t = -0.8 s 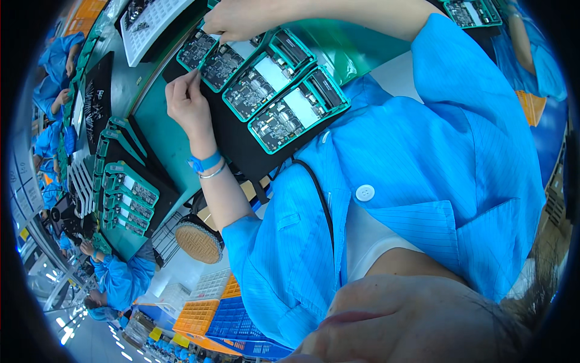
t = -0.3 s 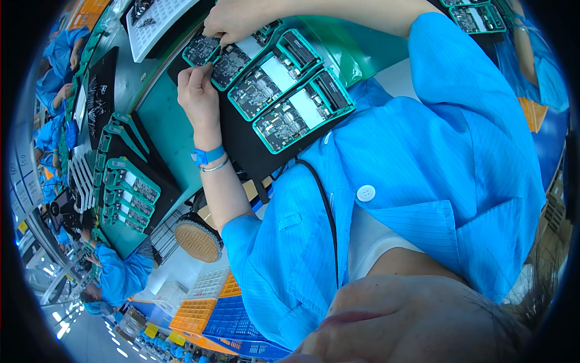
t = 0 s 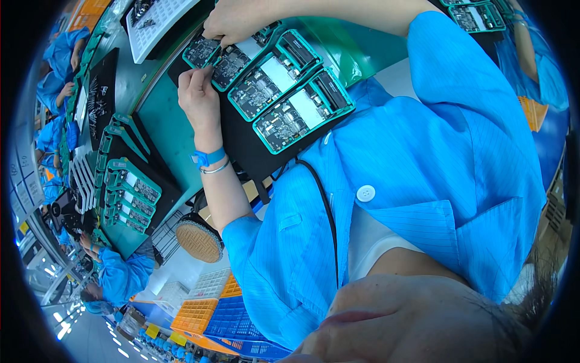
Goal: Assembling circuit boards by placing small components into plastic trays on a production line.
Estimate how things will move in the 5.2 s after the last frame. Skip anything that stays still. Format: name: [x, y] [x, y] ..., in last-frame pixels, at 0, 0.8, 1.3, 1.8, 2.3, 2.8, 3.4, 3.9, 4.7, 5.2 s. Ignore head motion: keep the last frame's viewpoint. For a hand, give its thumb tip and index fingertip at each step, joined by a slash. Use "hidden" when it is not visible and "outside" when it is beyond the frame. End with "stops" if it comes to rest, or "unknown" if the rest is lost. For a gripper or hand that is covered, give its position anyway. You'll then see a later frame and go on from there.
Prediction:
metal tweezers: hidden hidden hidden hidden hidden hidden hidden hidden [281, 15] [302, 15]
thin green pick tool: hidden hidden hidden hidden hidden hidden hidden hidden [184, 122] [197, 109]
left hand: [208, 72]/[210, 67] [205, 72]/[207, 66] [204, 71]/[209, 68] [184, 53]/[183, 51] [188, 54]/[188, 52] [186, 56]/[186, 52] [186, 56]/[188, 51] [187, 56]/[190, 52] [209, 117]/[191, 108] [216, 108]/[197, 96]
right hand: [228, 40]/[226, 34] [226, 40]/[225, 34] [225, 42]/[224, 35] [204, 25]/[204, 16] [206, 27]/[206, 19] [203, 26]/[203, 20] [206, 27]/[205, 20] [202, 30]/[200, 21] [276, 38]/[286, 40] [293, 31]/[291, 30]

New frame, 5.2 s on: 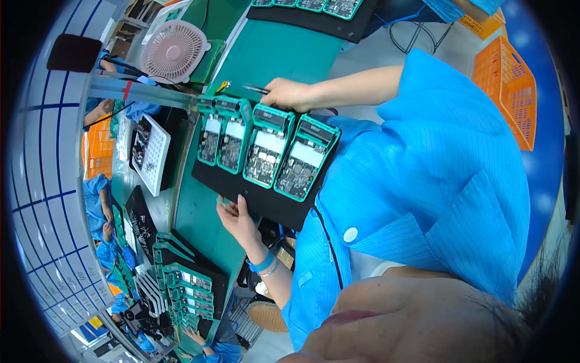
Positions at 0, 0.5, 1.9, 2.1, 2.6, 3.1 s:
black foam tray with four green circuit-board housings: [263, 163] [299, 51] outside stops
stack of black foam trays with green housings: [190, 286] [190, 286] [200, 285] [202, 284] [203, 288] [229, 278]
metal tweezers: [256, 90] hidden [169, 211] [168, 210] [173, 222] hidden
thin green pick tool: [226, 203] [257, 87] [249, 300] [248, 299] [249, 303] [274, 312]
left hand: [241, 196]/[222, 193] [277, 87]/[252, 82] [244, 289]/[242, 297] [241, 288]/[241, 298] [243, 296]/[246, 296] [273, 299]/[263, 304]
right hand: [259, 106]/[257, 106] outside/[306, 1] [179, 222]/[182, 222] [179, 224]/[180, 222] [191, 232]/[192, 229] [252, 219]/[248, 209]

